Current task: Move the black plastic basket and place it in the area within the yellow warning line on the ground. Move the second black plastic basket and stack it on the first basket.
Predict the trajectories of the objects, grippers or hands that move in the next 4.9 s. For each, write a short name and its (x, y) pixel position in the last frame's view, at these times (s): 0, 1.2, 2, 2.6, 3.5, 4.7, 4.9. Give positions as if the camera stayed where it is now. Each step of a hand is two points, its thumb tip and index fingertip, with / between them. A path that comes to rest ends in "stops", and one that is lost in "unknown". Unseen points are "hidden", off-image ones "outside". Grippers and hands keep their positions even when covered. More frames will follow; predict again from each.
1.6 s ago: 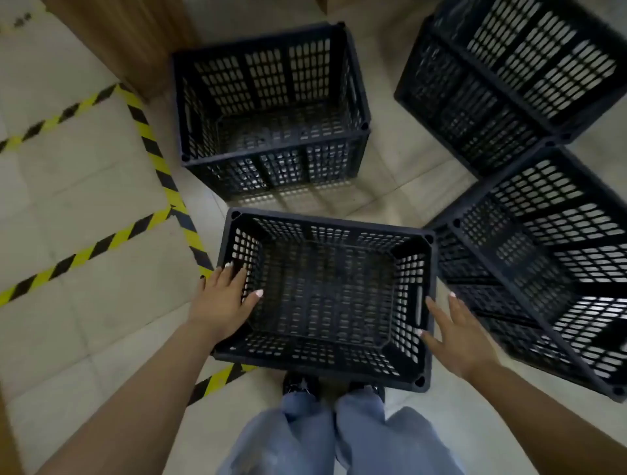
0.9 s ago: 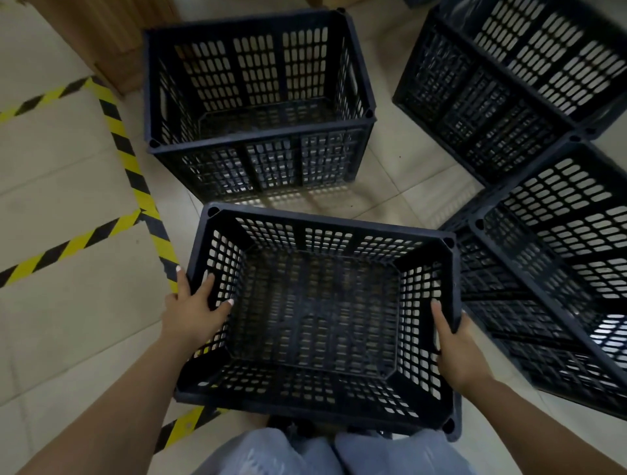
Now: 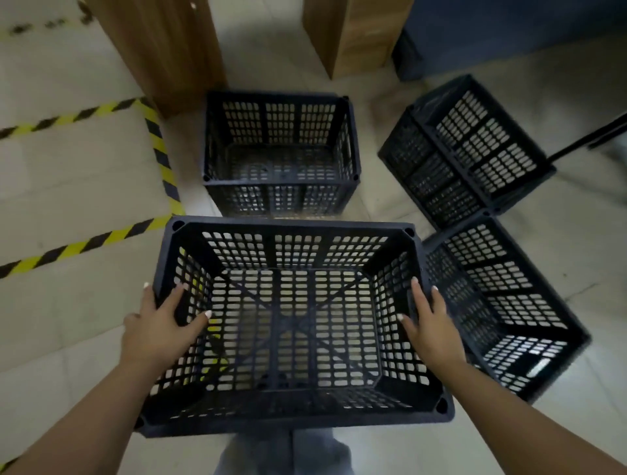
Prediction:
black plastic basket: (296, 323) (24, 410) (78, 337) (113, 325) (124, 288) stops
left hand: (207, 308)/(178, 283) outside outside outside outside (546, 408)/(527, 331) (551, 351)/(555, 298)
right hand: (401, 313)/(415, 278) (58, 365)/(91, 309) (86, 309)/(114, 281) (120, 307)/(138, 279) (40, 355)/(75, 299) (595, 443)/outside (624, 428)/outside

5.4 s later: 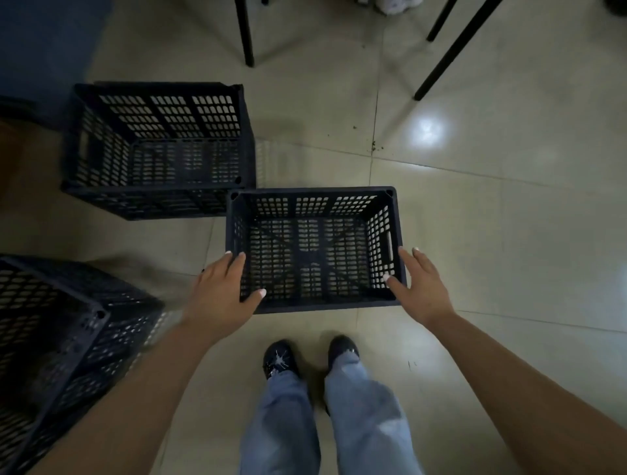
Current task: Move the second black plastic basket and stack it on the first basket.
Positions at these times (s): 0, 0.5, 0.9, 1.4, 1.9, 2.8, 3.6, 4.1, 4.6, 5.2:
black plastic basket: (313, 250) (313, 250) (311, 258) (311, 264) (307, 272) (201, 299) outside outside outside outside
left hand: (262, 285)/(239, 248) (272, 265)/(248, 243) (256, 263)/(242, 240) (256, 252)/(240, 230) (221, 256)/(198, 233) outside outside outside unknown
right hand: (388, 275)/(402, 246) (388, 256)/(398, 234) (380, 252)/(387, 232) (386, 251)/(392, 226) (395, 234)/(397, 206) (273, 163)/(257, 101) outside outside outside outside

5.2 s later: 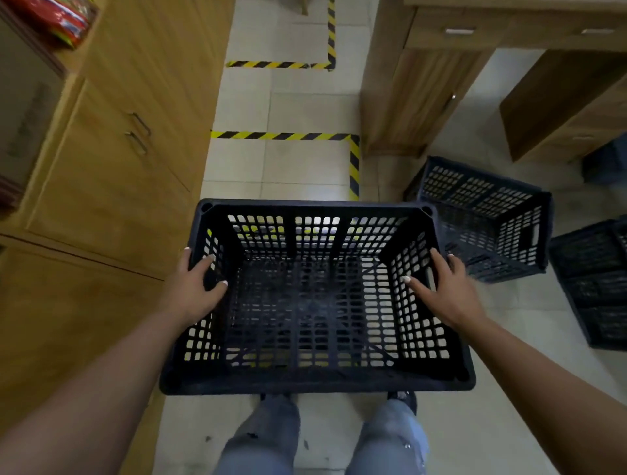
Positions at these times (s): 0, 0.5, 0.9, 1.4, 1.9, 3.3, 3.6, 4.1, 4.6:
black plastic basket: (315, 299) (288, 284) (286, 286) (285, 290) (277, 288) (275, 287) (275, 289) (269, 298) (272, 300)
left hand: (225, 280)/(210, 254) (215, 268)/(206, 243) (216, 276)/(203, 252) (216, 296)/(202, 263) (210, 292)/(195, 262) (210, 310)/(188, 277) (209, 330)/(182, 296) (200, 328)/(180, 300) (176, 333)/(181, 294)
right hand: (407, 276)/(434, 248) (368, 264)/(393, 243) (366, 276)/(388, 252) (366, 299)/(387, 266) (363, 285)/(383, 263) (367, 324)/(387, 288) (373, 336)/(392, 307) (377, 341)/(390, 312) (383, 344)/(388, 311)

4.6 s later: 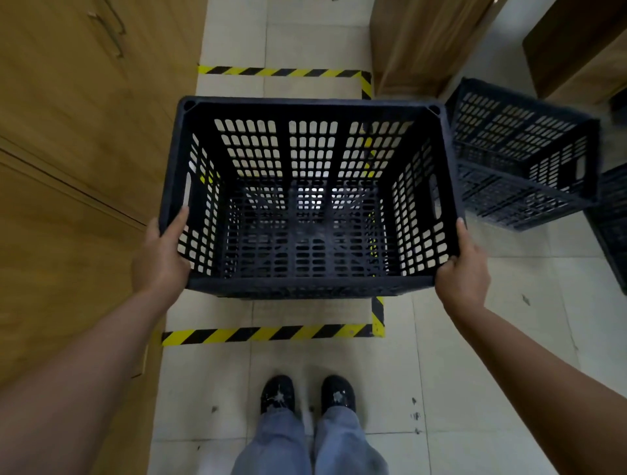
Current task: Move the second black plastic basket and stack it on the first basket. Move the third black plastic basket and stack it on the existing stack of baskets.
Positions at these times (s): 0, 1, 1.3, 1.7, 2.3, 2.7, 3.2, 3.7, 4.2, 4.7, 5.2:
black plastic basket: (312, 203) (314, 203) (312, 204) (311, 209) (309, 210) (313, 214) (314, 212) (261, 212) stops
left hand: (176, 261)/(181, 205) (218, 265)/(164, 230) (220, 264)/(166, 228) (226, 275)/(202, 275) (218, 271)/(173, 244) (217, 273)/(181, 246) (219, 264)/(186, 227) (420, 185)/(391, 122) outside outside (583, 58)/(570, 30)
right hand: (457, 262)/(464, 218) (400, 283)/(411, 264) (403, 280)/(410, 261) (406, 285)/(416, 276) (393, 287)/(403, 274) (394, 284)/(405, 258) (400, 281)/(425, 243) (579, 243)/(579, 198) outside outside outside

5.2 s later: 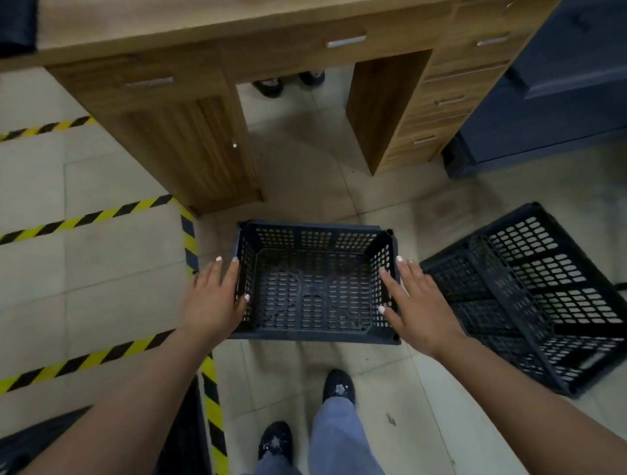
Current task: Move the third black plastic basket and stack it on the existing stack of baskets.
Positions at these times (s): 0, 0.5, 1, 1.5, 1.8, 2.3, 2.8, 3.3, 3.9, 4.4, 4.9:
black plastic basket: (315, 284) (315, 284) (313, 285) (317, 282) (322, 287) (317, 317) (332, 423) outside hidden hidden hidden
left hand: (249, 288)/(233, 251) (253, 282)/(242, 256) (235, 294)/(238, 264) (232, 283)/(243, 252) (221, 288)/(228, 250) (141, 307)/(141, 236) (2, 449)/outside outside unknown
right hand: (382, 303)/(384, 263) (369, 291)/(373, 270) (393, 300)/(384, 269) (403, 289)/(393, 257) (429, 299)/(413, 257) (505, 317)/(486, 248) (620, 364)/(596, 259) outside/(530, 421) unknown

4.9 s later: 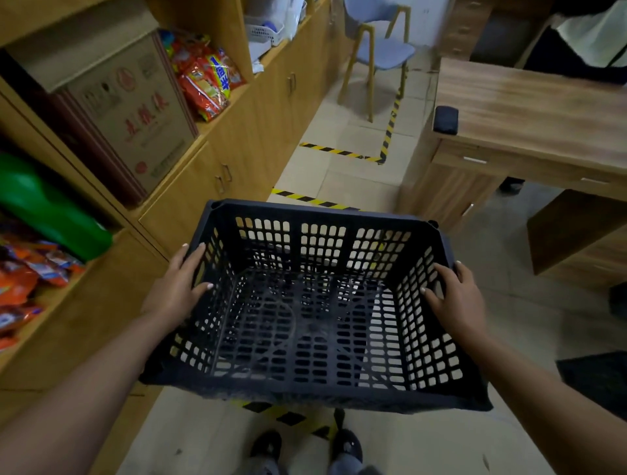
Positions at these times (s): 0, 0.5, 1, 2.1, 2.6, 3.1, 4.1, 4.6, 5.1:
black plastic basket: (318, 309) (296, 296) (297, 297) (267, 277) (268, 273) (266, 274) (264, 276) (253, 281) (253, 281)
left hand: (211, 285)/(200, 245) (204, 263)/(200, 227) (211, 271)/(194, 228) (192, 236)/(177, 210) (191, 230)/(178, 206) (187, 238)/(175, 210) (188, 243)/(173, 210) (177, 273)/(164, 234) (179, 280)/(167, 247)
right hand: (423, 289)/(436, 265) (402, 297)/(420, 273) (405, 314)/(428, 284) (367, 300)/(388, 276) (367, 294)/(386, 276) (363, 300)/(398, 273) (362, 294)/(398, 275) (321, 352)/(364, 332) (300, 366)/(345, 340)

